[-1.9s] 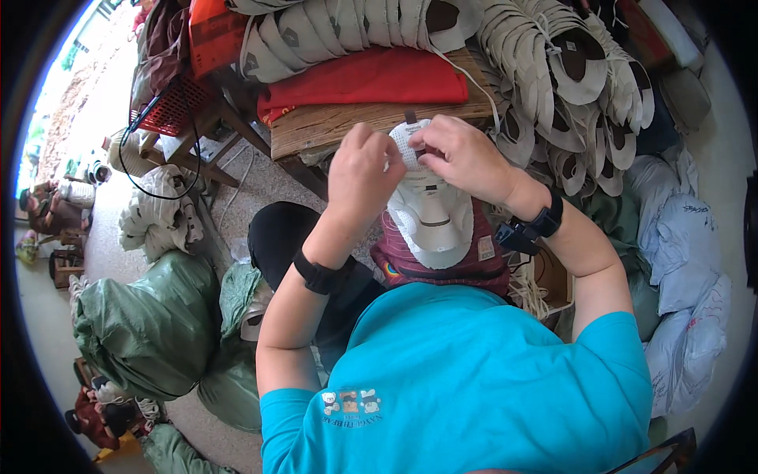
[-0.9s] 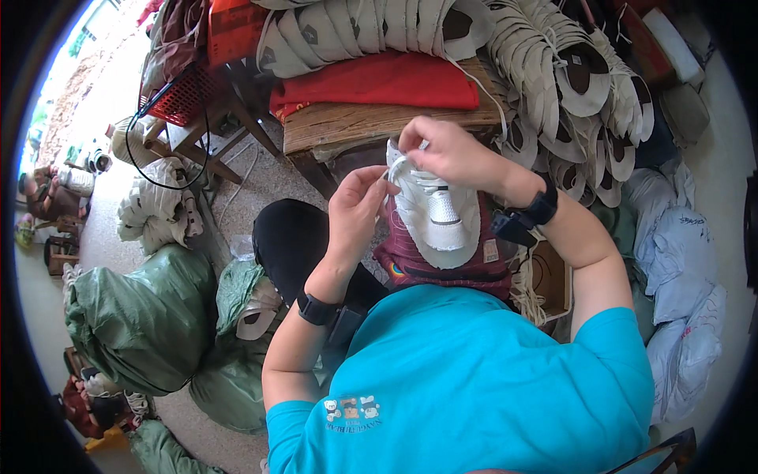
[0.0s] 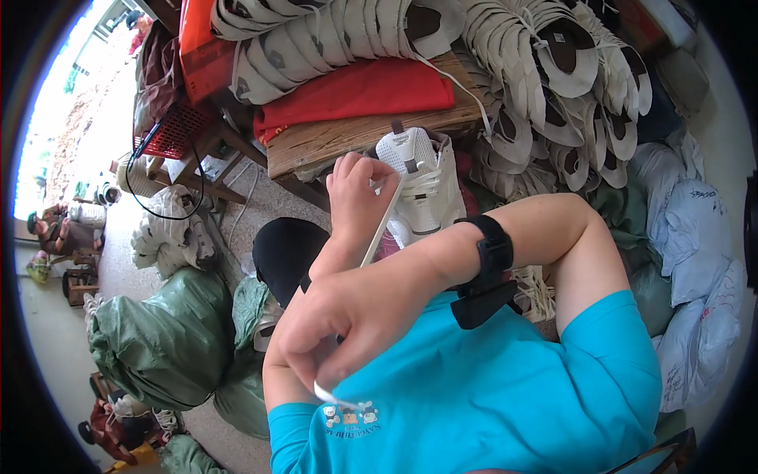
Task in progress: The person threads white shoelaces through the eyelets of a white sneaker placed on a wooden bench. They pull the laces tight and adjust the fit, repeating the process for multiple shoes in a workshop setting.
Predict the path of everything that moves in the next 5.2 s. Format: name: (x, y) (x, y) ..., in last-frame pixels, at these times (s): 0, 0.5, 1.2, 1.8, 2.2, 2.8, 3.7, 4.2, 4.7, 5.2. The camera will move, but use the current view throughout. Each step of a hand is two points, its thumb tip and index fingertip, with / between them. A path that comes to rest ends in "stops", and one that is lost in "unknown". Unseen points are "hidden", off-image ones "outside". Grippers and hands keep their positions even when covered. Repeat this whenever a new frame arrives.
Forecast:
white shoelace: (400, 190) (420, 182) stops
left hand: (392, 179)/(384, 178) (399, 177)/(392, 170) (385, 173)/(378, 161) (398, 212)/(380, 202) (398, 222)/(387, 219) (345, 196)/(347, 191) (225, 213)/(227, 206) (327, 173)/(336, 168) (372, 183)/(374, 190) (368, 179)/(363, 179)
right hand: (332, 388)/(324, 382) (335, 291)/(331, 288) (441, 144)/(442, 139) (611, 81)/(609, 76) (427, 171)/(429, 155) (445, 151)/(453, 165) (534, 167)/(525, 164) (478, 149)/(473, 141) (448, 162)/(454, 165) (452, 159)/(452, 153)

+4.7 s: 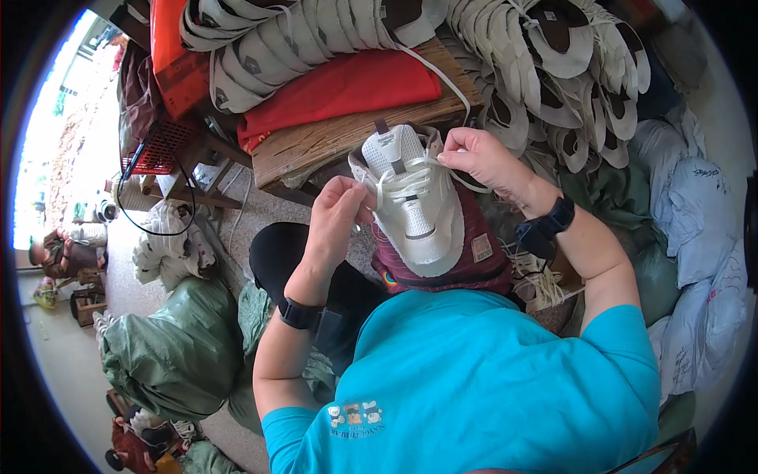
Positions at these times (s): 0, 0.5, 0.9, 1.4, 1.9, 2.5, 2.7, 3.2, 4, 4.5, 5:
left hand: (361, 185)/(364, 192) (357, 180)/(351, 181) (364, 177)/(363, 160) (370, 168)/(362, 164) (367, 179)/(356, 173) (384, 116)/(382, 119) (365, 68)/(370, 71) (394, 121)/(406, 120) (336, 170)/(351, 179) (355, 181)/(362, 196) (364, 170)/(361, 189)
right hand: (439, 156)/(446, 159) (442, 154)/(442, 148) (450, 157)/(434, 141) (446, 161)/(440, 143) (427, 153)/(437, 150) (427, 143)/(427, 138) (406, 115)/(402, 112) (381, 96)/(373, 98) (451, 145)/(455, 149) (446, 149)/(442, 138) (447, 149)/(437, 137)

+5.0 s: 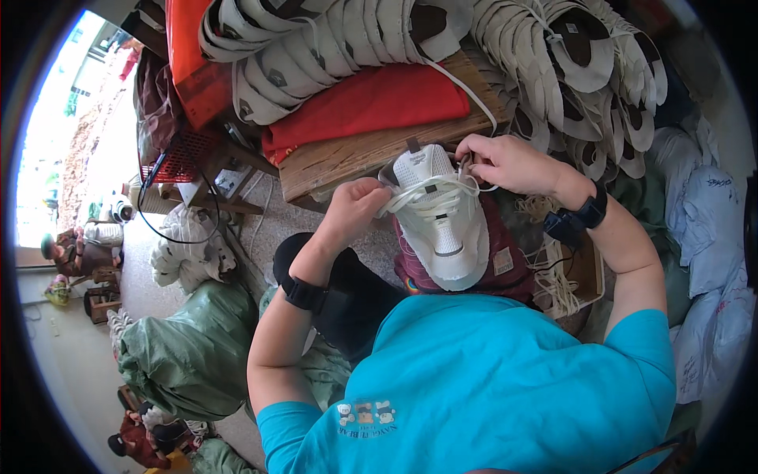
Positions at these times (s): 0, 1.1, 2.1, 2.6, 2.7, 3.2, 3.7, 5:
left hand: (393, 188)/(390, 206) (389, 136)/(390, 141) (289, 241)/(286, 256) (279, 254)/(281, 268) (277, 259)/(279, 272) (271, 270)/(275, 284) (272, 266)/(277, 281) (272, 260)/(276, 274)
right hand: (474, 167)/(464, 155) (431, 108)/(433, 114) (442, 134)/(443, 140) (444, 131)/(447, 138) (443, 131)/(446, 138) (445, 130)/(449, 137) (447, 129)/(450, 136) (443, 136)/(442, 139)

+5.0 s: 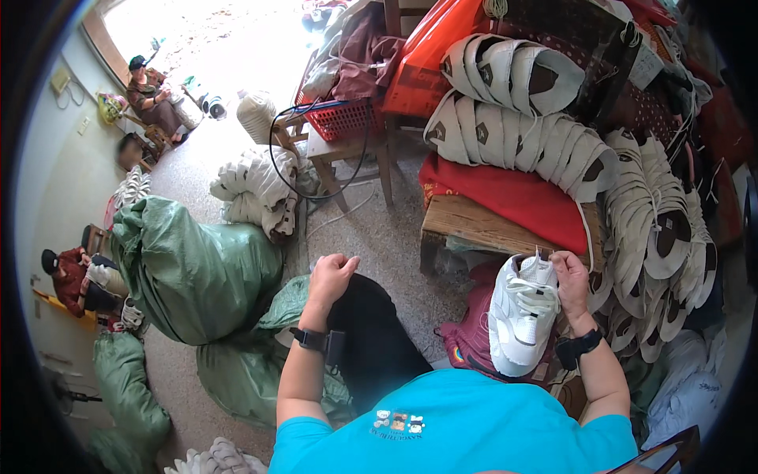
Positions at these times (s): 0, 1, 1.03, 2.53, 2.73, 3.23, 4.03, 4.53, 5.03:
white sneaker upper: (522, 314) (524, 313) (525, 313) (519, 311) (520, 313) (528, 324) (518, 336) (567, 322) (628, 224)
left hand: (356, 261)/(346, 273) (403, 252)/(393, 258) (404, 251)/(394, 257) (406, 252)/(398, 252) (444, 255)/(441, 254) (519, 255)/(528, 252) (509, 293)/(528, 275) (525, 230)/(528, 237) (520, 128)/(506, 125)
right hand: (553, 258)/(550, 260) (560, 256)/(553, 260) (560, 256)/(553, 260) (562, 253)/(560, 251) (560, 268)/(559, 268) (567, 282)/(558, 270) (576, 265)/(500, 293) (633, 300)/(547, 293) (619, 199)/(595, 188)

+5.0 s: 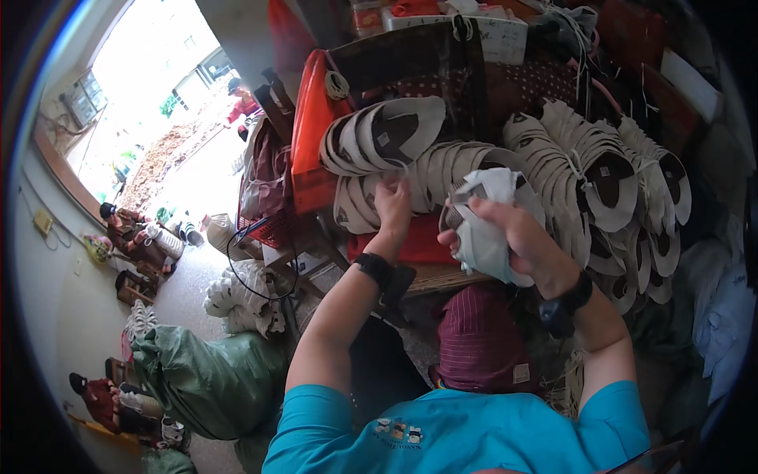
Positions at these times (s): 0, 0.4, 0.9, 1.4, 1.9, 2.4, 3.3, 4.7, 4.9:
white sneaker upper: (493, 223) (478, 175) (449, 175) (437, 129) (417, 128) (415, 121) (414, 132) (395, 150) (395, 150)
white bundling string: (404, 174) (404, 178) (403, 173) (340, 191) (337, 187) (372, 187) (453, 189) (420, 227) (420, 227)
left hand: (404, 177)/(396, 178) (411, 185)/(410, 187) (414, 192)/(417, 188) (354, 213)/(355, 207) (336, 198)/(331, 191) (405, 198)/(415, 174) (410, 197)/(421, 174) (321, 402)/(330, 403) (319, 409)/(327, 408)
right hand: (473, 205)/(455, 206) (441, 157)/(434, 159) (418, 149)/(412, 160) (396, 123)/(408, 133) (375, 156)/(398, 151) (370, 156)/(381, 142) (496, 214)/(494, 208) (429, 318)/(421, 318) (427, 319)/(419, 319)

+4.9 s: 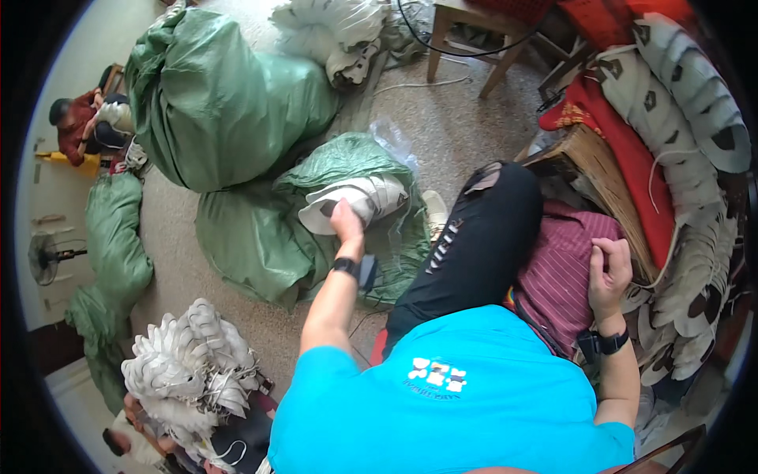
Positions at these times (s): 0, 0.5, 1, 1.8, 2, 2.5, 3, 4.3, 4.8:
white sneaker upper: (336, 209) (347, 140) (639, 291) (615, 286) (607, 284) (589, 299) (591, 287) (609, 294) (612, 289)
white shoelace: hidden hidden hidden hidden hidden hidden (558, 356) (609, 328) (602, 319)
left hand: (340, 197)/(347, 199) (303, 143)/(328, 130) (697, 232)/(683, 238) (624, 226)/(621, 217) (611, 263)/(618, 218) (611, 277)/(626, 243) (606, 265)/(617, 232) (586, 321)/(582, 322) (594, 313)/(593, 311)
right hand: (599, 247)/(598, 241) (592, 247)/(595, 245) (611, 268)/(659, 238) (647, 295)/(634, 275) (636, 297)/(623, 282) (618, 285)/(634, 265) (565, 352)/(560, 350) (629, 343)/(626, 340) (620, 322)/(627, 305)

